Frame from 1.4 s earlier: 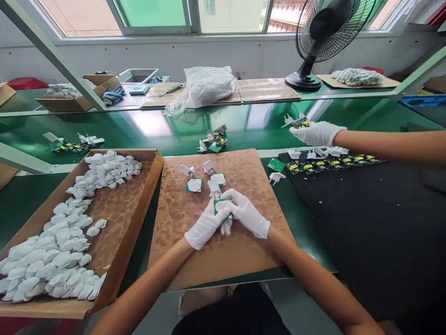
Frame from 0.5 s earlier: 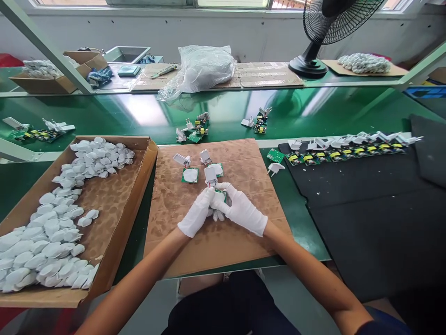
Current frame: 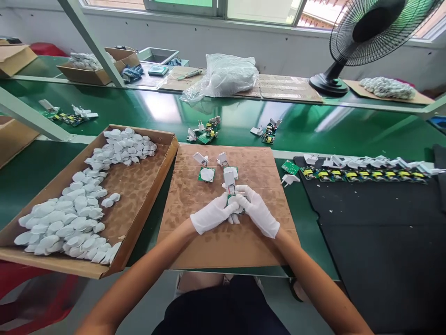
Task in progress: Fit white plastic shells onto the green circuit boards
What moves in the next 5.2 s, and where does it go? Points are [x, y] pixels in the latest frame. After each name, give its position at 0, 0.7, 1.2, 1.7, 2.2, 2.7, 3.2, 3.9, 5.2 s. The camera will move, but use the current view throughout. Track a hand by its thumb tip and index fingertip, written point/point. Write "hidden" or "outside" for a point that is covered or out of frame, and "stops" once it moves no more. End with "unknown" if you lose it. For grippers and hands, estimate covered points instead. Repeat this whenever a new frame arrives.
green circuit board with white plug: [233, 201] [240, 192] [230, 192] [222, 192] [214, 193] [219, 190] [219, 190] [231, 204] [235, 212]
white oval plastic shell: [115, 197] [115, 197] [99, 202] [141, 177] [247, 206] [247, 206] [246, 204] hidden hidden
left hand: [241, 202]/[240, 201] [225, 184]/[235, 186] unknown
right hand: [236, 195]/[232, 191] [230, 191]/[234, 182] [108, 208]/[94, 203] [131, 184]/[139, 181] [251, 216]/[251, 195] [259, 215]/[252, 206] [249, 209]/[242, 202] [231, 199]/[228, 190] [226, 214]/[223, 196]

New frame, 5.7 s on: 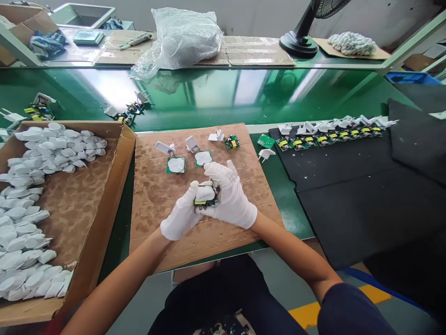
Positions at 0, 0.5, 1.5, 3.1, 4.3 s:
green circuit board with white plug: [206, 195] [209, 200] [208, 196] [206, 194] [198, 106]
left hand: [200, 178]/[208, 195] [210, 189]/[207, 196] [198, 177]/[214, 183] unknown
right hand: [197, 206]/[202, 173] [203, 204]/[195, 186] [198, 206]/[199, 178] [194, 207]/[186, 172] [234, 153]/[223, 140]

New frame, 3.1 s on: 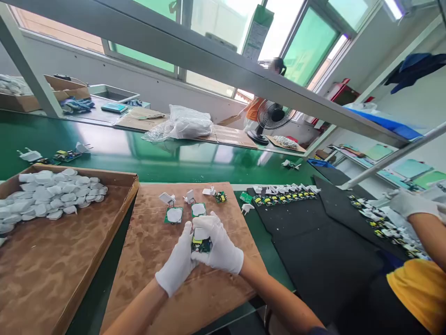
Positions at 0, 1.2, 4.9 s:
green circuit board with white plug: [201, 243] [107, 163] [107, 163]
right hand: [193, 255]/[195, 220] [223, 205]/[214, 194] outside

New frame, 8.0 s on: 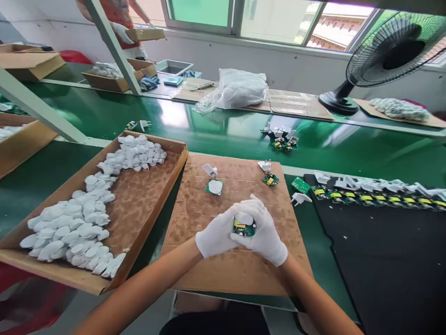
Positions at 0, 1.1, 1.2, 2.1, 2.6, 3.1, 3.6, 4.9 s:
green circuit board with white plug: [244, 226] [241, 227] [240, 227] [242, 224] [243, 228] [242, 226] [239, 222] [183, 139]
right hand: [231, 233]/[236, 208] [228, 230]/[232, 204] [228, 229]/[232, 205] [230, 228]/[233, 205] [229, 228]/[232, 205] [230, 228]/[238, 203] [227, 228]/[238, 196] unknown

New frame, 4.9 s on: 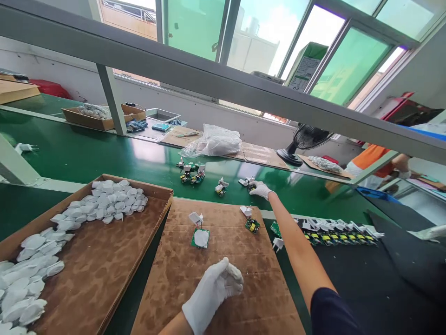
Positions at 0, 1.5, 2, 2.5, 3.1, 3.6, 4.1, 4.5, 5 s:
green circuit board with white plug: hidden hidden hidden [231, 282] [229, 268] [229, 275] [234, 277] [234, 283] [235, 277]
white oval plastic shell: hidden hidden [125, 194] [175, 222] [207, 255] [230, 278] hidden hidden hidden

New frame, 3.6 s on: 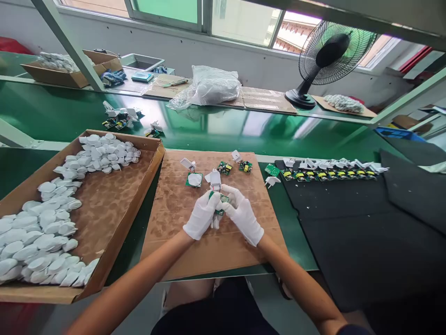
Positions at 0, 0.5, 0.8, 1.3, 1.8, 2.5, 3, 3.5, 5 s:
left hand: [220, 193]/[218, 203] [223, 198]/[225, 198] [231, 203]/[227, 198] [228, 200]/[231, 203] [226, 198]/[225, 200] [223, 194]/[225, 194] [234, 207]/[234, 202] [232, 202]/[229, 204] unknown
right hand: [221, 201]/[222, 185] [223, 198]/[219, 202] [228, 194]/[222, 204] [224, 198]/[219, 197] [216, 218]/[216, 196] [224, 205]/[217, 192] [228, 199]/[219, 197] [228, 203]/[218, 196] [85, 131]/[90, 130]

